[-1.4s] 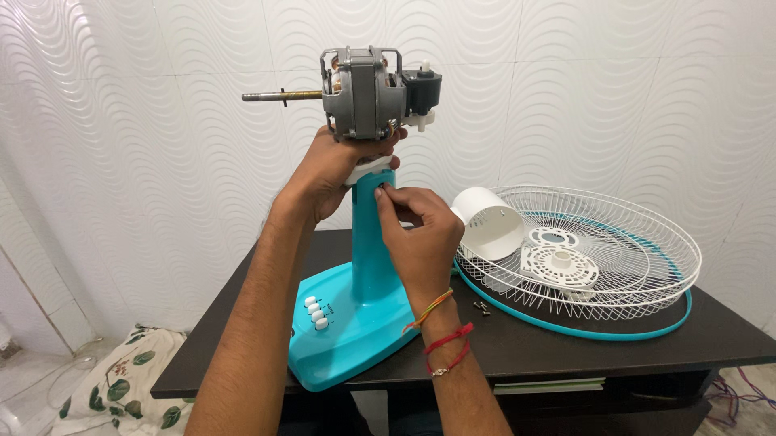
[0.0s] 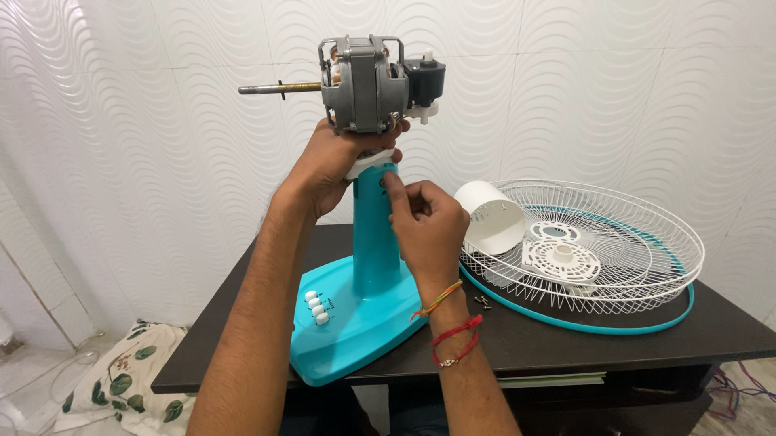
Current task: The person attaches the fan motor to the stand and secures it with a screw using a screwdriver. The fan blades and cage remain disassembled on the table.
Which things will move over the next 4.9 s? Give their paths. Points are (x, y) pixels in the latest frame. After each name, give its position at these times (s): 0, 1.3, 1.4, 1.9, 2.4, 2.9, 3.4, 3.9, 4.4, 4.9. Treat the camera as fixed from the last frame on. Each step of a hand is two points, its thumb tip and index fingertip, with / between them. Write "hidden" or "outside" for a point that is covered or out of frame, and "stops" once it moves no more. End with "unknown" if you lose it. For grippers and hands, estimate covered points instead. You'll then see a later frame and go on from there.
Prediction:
teal fan stand: (366, 286) (366, 286) (366, 286) (364, 286) (364, 283) (358, 280) (352, 279) (352, 280) (352, 279) (356, 289)
metal fan motor: (366, 86) (361, 87) (361, 87) (350, 86) (344, 86) (333, 89) (308, 96) (287, 110) (281, 113) (278, 111)
left hand: (396, 136)/(397, 122) (393, 136)/(395, 127) (393, 135)/(394, 127) (383, 132)/(385, 125) (376, 127)/(378, 120) (376, 129)/(379, 124) (357, 130)/(367, 123) (340, 133)/(350, 125) (329, 135)/(344, 125) (387, 180)/(309, 169)
right hand: (390, 180)/(393, 203) (399, 208)/(385, 185) (401, 211)/(384, 199) (387, 208)/(401, 185) (356, 231)/(384, 203) (348, 231)/(380, 215) (338, 234)/(381, 223) (339, 236)/(382, 224) (338, 236)/(383, 221) (346, 246)/(384, 217)

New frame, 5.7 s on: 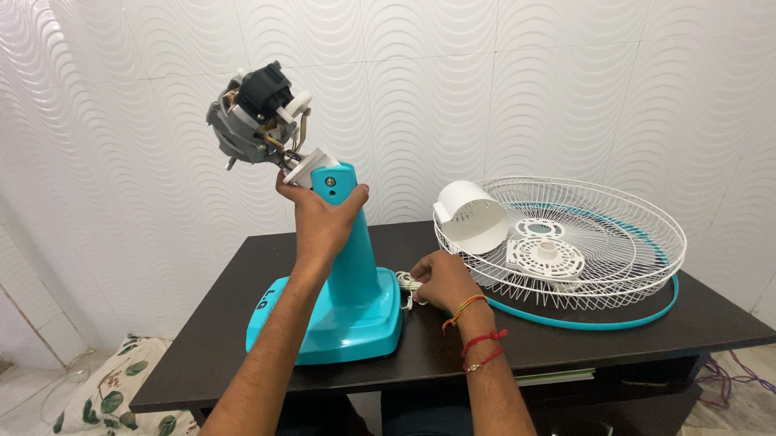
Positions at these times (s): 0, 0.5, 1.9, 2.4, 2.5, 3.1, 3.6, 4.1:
teal fan stand: (343, 283) (336, 278) (330, 277) (331, 280) (330, 279) (330, 281) (328, 279) (338, 271)
metal fan motor: (252, 116) (256, 116) (264, 113) (252, 116) (250, 116) (250, 115) (271, 110) (300, 107)
white power cord with plug: (409, 286) (401, 283) (387, 351) (388, 351) (387, 350) (383, 351) (354, 364) (346, 365)
left hand: (363, 189)/(292, 174) (355, 187)/(290, 172) (343, 193)/(299, 162) (346, 190)/(290, 167) (351, 183)/(276, 166) (336, 178)/(270, 159) (334, 177)/(292, 155) (347, 182)/(324, 152)
right hand: (419, 298)/(415, 275) (415, 288)/(413, 279) (376, 336)/(395, 315) (376, 336)/(396, 313) (375, 337)/(395, 313) (378, 352)/(397, 327) (349, 358)/(374, 345) (344, 353)/(363, 342)

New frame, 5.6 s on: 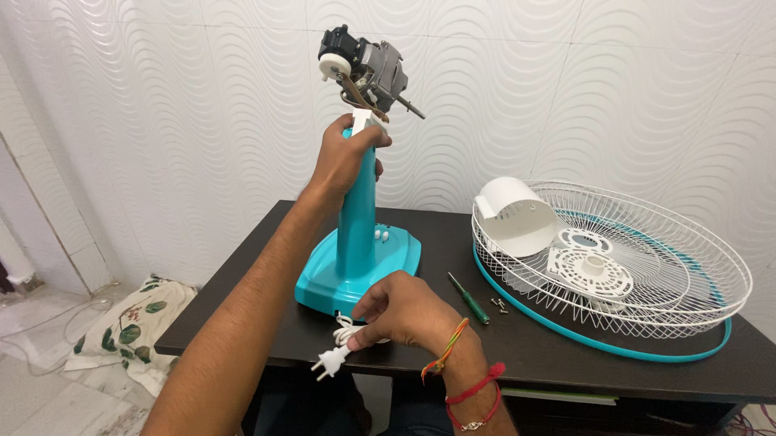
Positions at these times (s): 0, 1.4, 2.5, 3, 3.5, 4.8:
teal fan stand: (358, 240) (364, 248) (368, 251) (368, 252) (367, 255) (363, 258)
metal fan motor: (369, 73) (403, 77) (417, 79) (416, 79) (419, 82) (421, 86)
white power cord with plug: (342, 343) (315, 340) stops
green-handled screwdriver: (470, 300) (460, 285) (466, 245) (422, 216) (408, 202) (404, 190)
left hand: (383, 139)/(379, 130) (394, 115)/(394, 133) (399, 120)/(404, 141) (385, 104)/(405, 137) (381, 106)/(405, 132) (350, 127)/(388, 151)
right hand: (353, 351)/(361, 320) (452, 310)/(467, 295) (476, 253)/(478, 249) (432, 211)/(427, 227) (413, 210)/(419, 189) (405, 206)/(415, 190)

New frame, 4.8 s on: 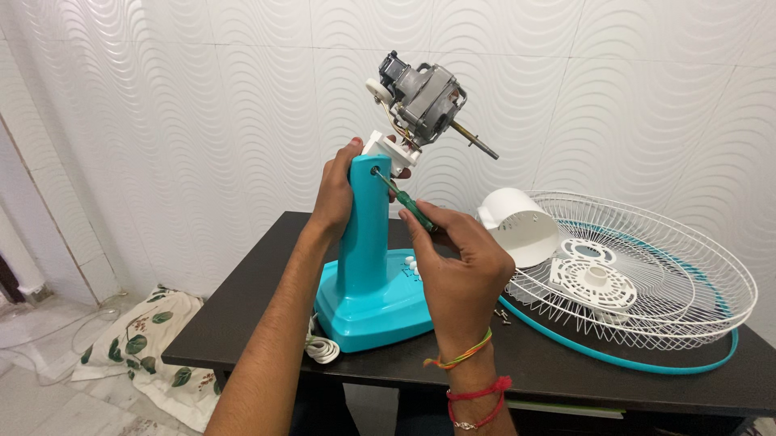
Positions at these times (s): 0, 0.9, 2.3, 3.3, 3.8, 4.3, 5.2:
green-handled screwdriver: (406, 202) (402, 200) (402, 200) (387, 175) stops
left hand: (353, 140)/(391, 163) (356, 141)/(391, 165) (344, 147)/(392, 174) (348, 150)/(395, 181) (373, 89)/(376, 111) (358, 96)/(401, 152) (395, 209)/(380, 204)
right hand: (407, 218)/(418, 202) (403, 217)/(408, 202) (403, 212)/(409, 196) (412, 192)/(411, 182) (390, 193)/(411, 197) (394, 171)/(403, 188) (387, 190)/(411, 199)

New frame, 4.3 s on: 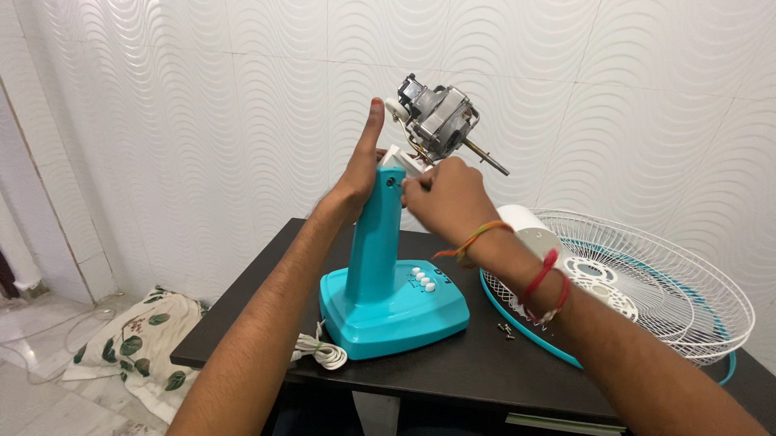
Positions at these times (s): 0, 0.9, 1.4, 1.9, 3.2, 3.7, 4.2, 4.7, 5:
metal fan motor: (438, 119) (436, 122) (436, 122) (436, 122) (419, 104) (395, 92) (408, 99) (404, 95) (396, 91)
green-handled screwdriver: (400, 184) (396, 186) (398, 186) (410, 197) (398, 192) (396, 192) (422, 205) (428, 224) (431, 236)
left hand: (374, 109)/(410, 163) (402, 218)/(387, 212) (402, 218)/(388, 212) (358, 141)/(391, 164) (432, 147)/(426, 160) (413, 135)/(421, 143) (414, 139)/(419, 155) stops
right hand: (405, 182)/(412, 198) (397, 199)/(419, 209) (403, 189)/(413, 203) (402, 202)/(417, 202) (396, 201)/(413, 203) (398, 204)/(410, 191) (417, 211)/(427, 211) (430, 284)/(435, 298) (434, 290)/(439, 307)

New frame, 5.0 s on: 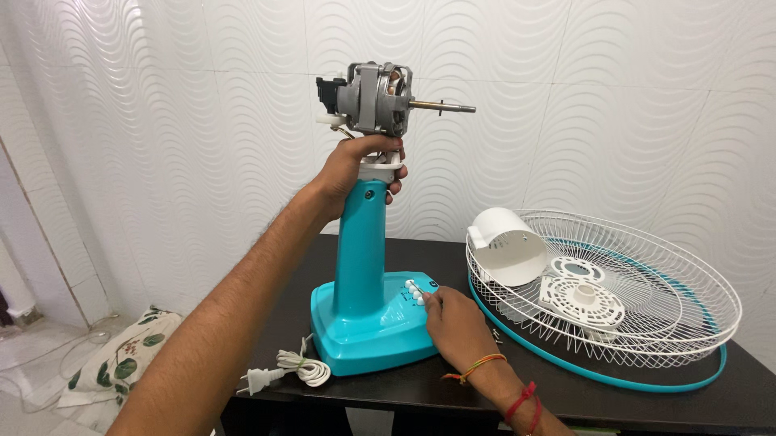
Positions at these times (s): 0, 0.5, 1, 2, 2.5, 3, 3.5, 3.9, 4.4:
metal fan motor: (373, 98) (371, 98) (370, 98) (357, 100) (361, 100) (363, 100) stops
green-handled screwdriver: (418, 241) (425, 259) (391, 212) (389, 215) (392, 215) (387, 211) stops
right hand: (427, 295)/(434, 312) (404, 254)/(406, 246) (388, 220)/(386, 205) (377, 207)/(387, 212) (386, 216)/(397, 207) (380, 208)/(393, 219) (380, 216)/(397, 205) (378, 205)/(391, 213) (376, 211)/(399, 204)

